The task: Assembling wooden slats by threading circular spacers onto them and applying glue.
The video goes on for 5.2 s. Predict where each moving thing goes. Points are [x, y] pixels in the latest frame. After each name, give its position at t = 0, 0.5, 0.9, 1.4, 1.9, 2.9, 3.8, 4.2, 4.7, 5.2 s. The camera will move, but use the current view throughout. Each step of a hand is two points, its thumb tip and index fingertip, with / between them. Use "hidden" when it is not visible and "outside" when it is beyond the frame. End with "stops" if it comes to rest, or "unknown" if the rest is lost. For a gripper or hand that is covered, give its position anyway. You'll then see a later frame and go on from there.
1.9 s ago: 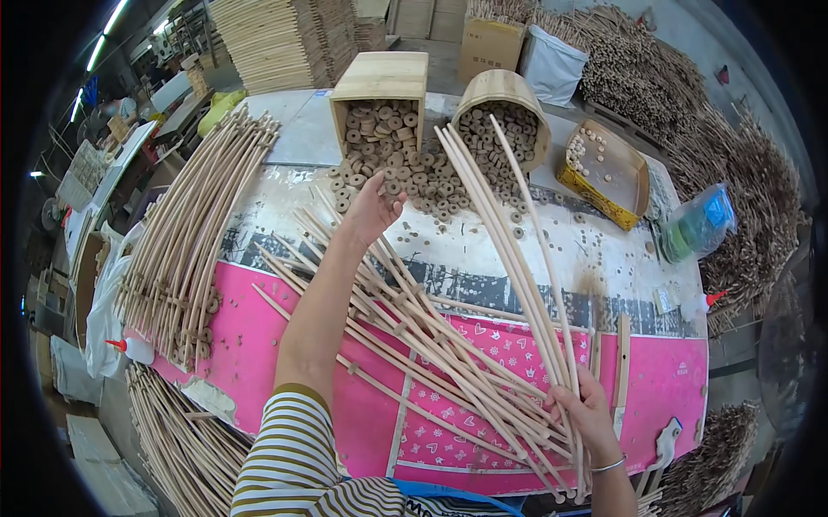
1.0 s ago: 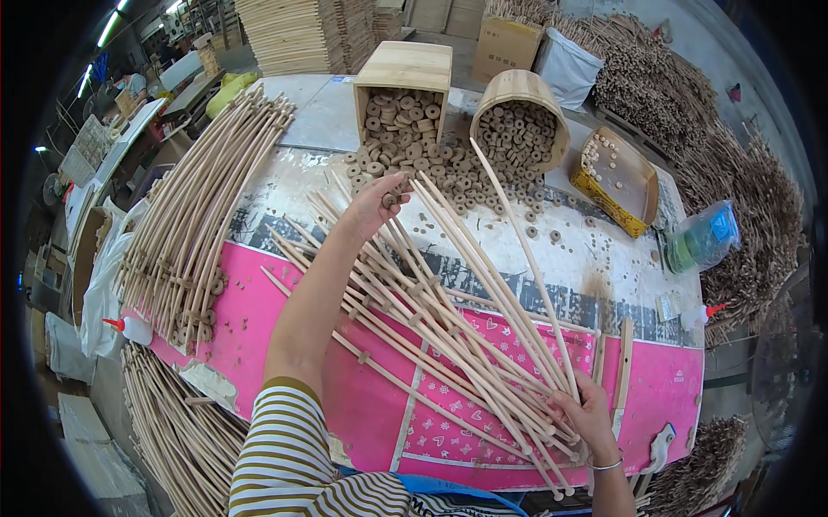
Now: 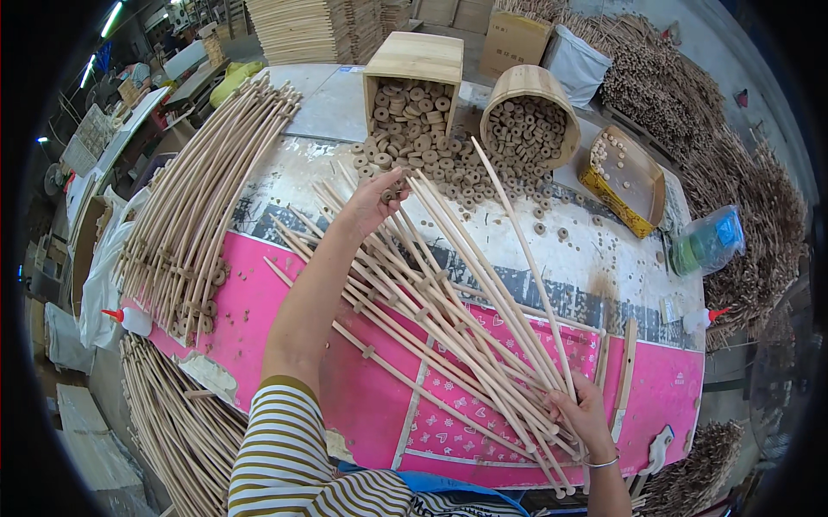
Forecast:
bunch of plain wooden sticks: [512, 300] [512, 298] [488, 272] [465, 242] [501, 268] [477, 249] [480, 274] [474, 284] [457, 268] [506, 256]
handful of brown ring spacers: [389, 194] [386, 200] [328, 211] [308, 222] [291, 233] hidden [297, 223] hidden hidden hidden
left hand: [399, 168]/[405, 176] [394, 174]/[401, 183] [336, 186]/[345, 191] [357, 248]/[363, 265] [287, 207]/[298, 202] [372, 213]/[387, 222] [268, 193]/[300, 182] [295, 192]/[313, 180] [319, 202]/[341, 192] [377, 200]/[376, 188]
right hand: [554, 392]/[552, 384] [553, 384]/[552, 377] [529, 364]/[526, 355] [489, 321]/[492, 308] [530, 359]/[526, 353] [501, 341]/[499, 336] [526, 390]/[520, 383] [524, 388]/[520, 381] [497, 370]/[494, 360] [530, 333]/[528, 319]

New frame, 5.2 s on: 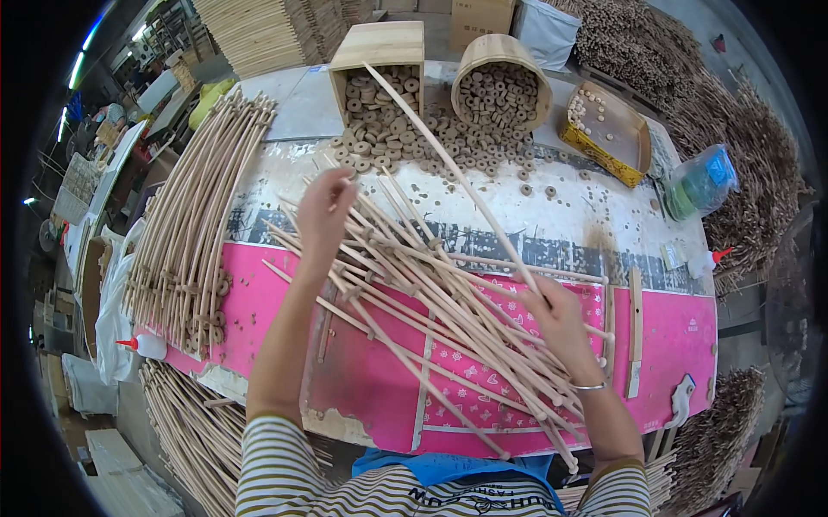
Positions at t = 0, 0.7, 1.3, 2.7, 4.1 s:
bunch of plain wooden sticks: [492, 220] [533, 240] [477, 276] hidden hidden
bundle of ball-tipped wooden sticks with spacers: [427, 295] [427, 295] [427, 295] [466, 296] [478, 294]
left hand: [359, 187]/[357, 176] [414, 137]/[421, 141] [412, 215]/[419, 219] [456, 298]/[500, 302] [447, 272]/[468, 252]
right hand: [527, 293]/[524, 280] [593, 335]/[587, 320] [550, 346]/[543, 331] [491, 349]/[470, 282] [532, 323]/[529, 308]

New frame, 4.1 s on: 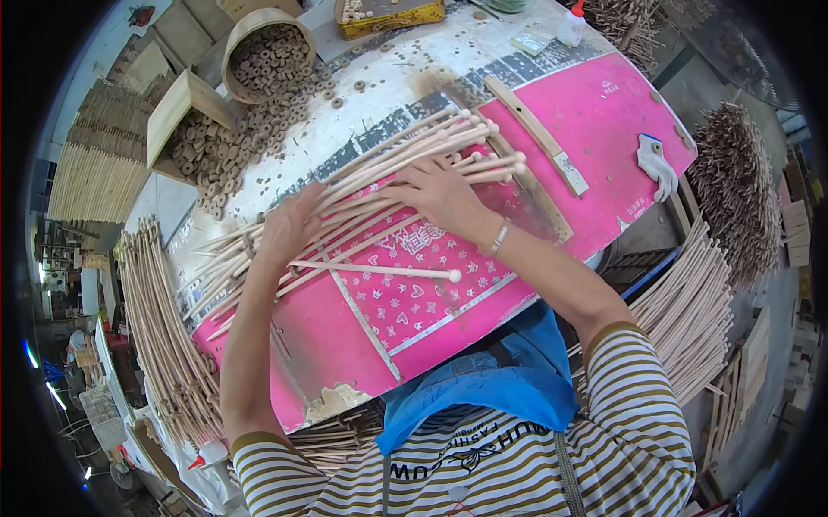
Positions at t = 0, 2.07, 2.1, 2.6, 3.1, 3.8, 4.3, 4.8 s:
bundle of ball-tipped wooden sticks with spacers: [362, 209] [321, 182] [320, 183] [331, 198] [377, 246] [370, 245] [360, 240] [370, 238]
left hand: [315, 216]/[318, 188] [305, 212]/[290, 139] [300, 208]/[290, 138] [278, 164]/[290, 126] [285, 168]/[290, 133] [341, 241]/[341, 212] [335, 178]/[347, 133] [324, 155]/[318, 117]
right hand: [414, 197]/[397, 187] [349, 150]/[353, 136] [350, 148]/[353, 136] [368, 178]/[353, 149] [425, 282]/[396, 246] [420, 285]/[396, 254] [384, 227]/[374, 198] [384, 233]/[373, 204]

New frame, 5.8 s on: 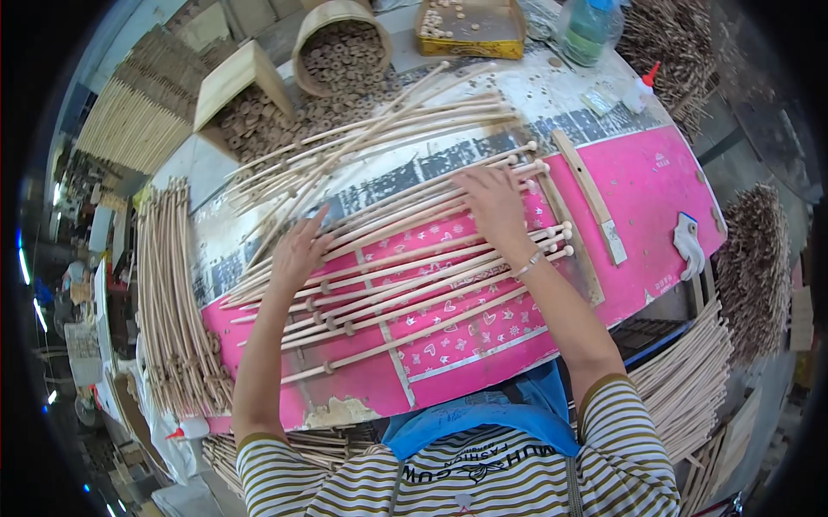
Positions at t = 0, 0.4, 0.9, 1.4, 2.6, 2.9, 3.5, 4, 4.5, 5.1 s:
bundle of ball-tipped wooden sticks with spacers: [395, 265] [397, 267] [422, 278] [428, 270] [426, 254] [427, 247] [431, 242] [438, 242] [430, 245] [430, 243]
left hand: [323, 235]/[319, 207] [298, 212]/[285, 197] [375, 265]/[388, 238] [401, 278]/[410, 245] [371, 223]/[387, 200] [386, 216]/[403, 195] [393, 215]/[413, 188] [382, 193]/[404, 172] [370, 202]/[392, 188] [415, 214]/[433, 199]
right hand: [464, 203]/[454, 181] [471, 273]/[471, 242] [481, 292]/[479, 261] [491, 297]/[493, 253] [481, 216]/[469, 207] [488, 216]/[483, 203] [512, 199]/[505, 193] [517, 210]/[510, 205] [522, 209]/[518, 203] [562, 180]/[560, 173]

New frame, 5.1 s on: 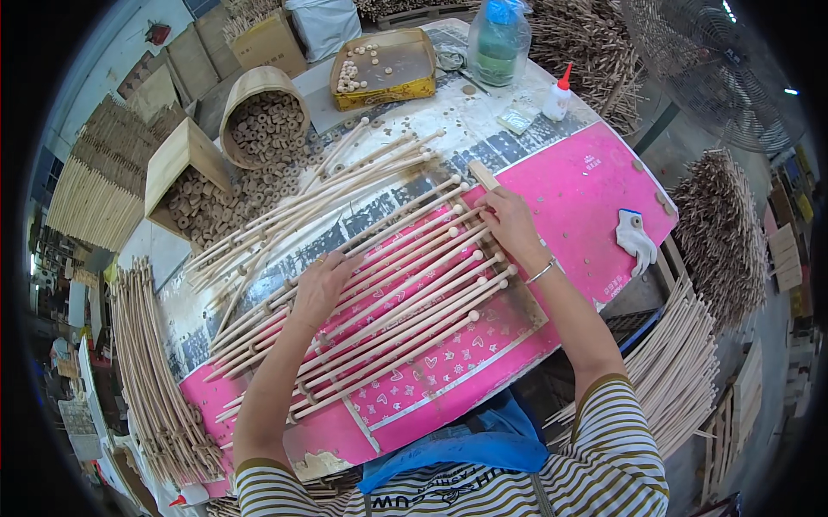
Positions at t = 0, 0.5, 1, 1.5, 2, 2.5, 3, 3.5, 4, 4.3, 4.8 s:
bundle of ball-tipped wooden sticks with spacers: [366, 300] [375, 293] [374, 296] [372, 299] [376, 300] [377, 298] [383, 295] [383, 304] stops
left hand: [348, 275]/[361, 258] [368, 277]/[378, 259] [375, 266]/[388, 252] [373, 282]/[385, 266] [411, 250]/[422, 232] [389, 233]/[401, 215] [384, 279]/[390, 253] [397, 313]/[414, 294] [403, 314]/[413, 292] [397, 337]/[404, 315] [404, 329]/[421, 309]
right hand: [485, 211]/[482, 204] [513, 216]/[509, 209] [495, 239]/[492, 235] [501, 229]/[499, 224] [508, 236]/[504, 230] [508, 237]/[504, 231] [524, 245]/[519, 239] [512, 293]/[507, 284] [521, 281]/[518, 273] [520, 263]/[520, 255] [525, 282]/[525, 273]

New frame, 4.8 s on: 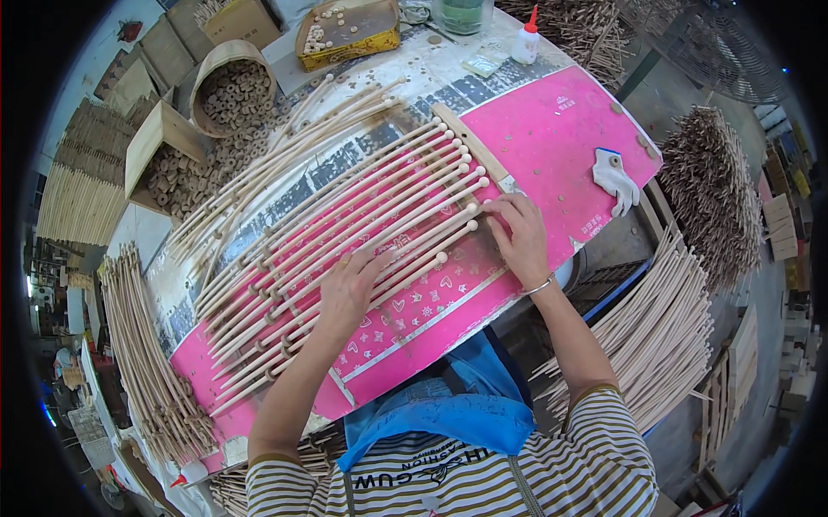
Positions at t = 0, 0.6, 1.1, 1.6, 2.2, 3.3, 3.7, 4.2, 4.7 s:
bundle of ball-tipped wooden sticks with spacers: [352, 251] [357, 248] [359, 252] [365, 242] [365, 243] [363, 244] [367, 241] [368, 240] [350, 246]
left hand: [371, 274]/[385, 253] [377, 297]/[386, 274] [402, 308]/[421, 277] [401, 239]/[412, 212] [384, 231]/[403, 212] [382, 225]/[397, 203] [394, 212]/[413, 193] [350, 230]/[355, 205] [298, 210]/[282, 179]
right hand: [493, 219]/[491, 210] [487, 224]/[486, 218] [510, 213]/[506, 202] [488, 219]/[488, 213] [507, 209]/[507, 205] [474, 212]/[468, 201] [517, 193]/[513, 184] [498, 181]/[497, 175] [476, 248]/[478, 210]

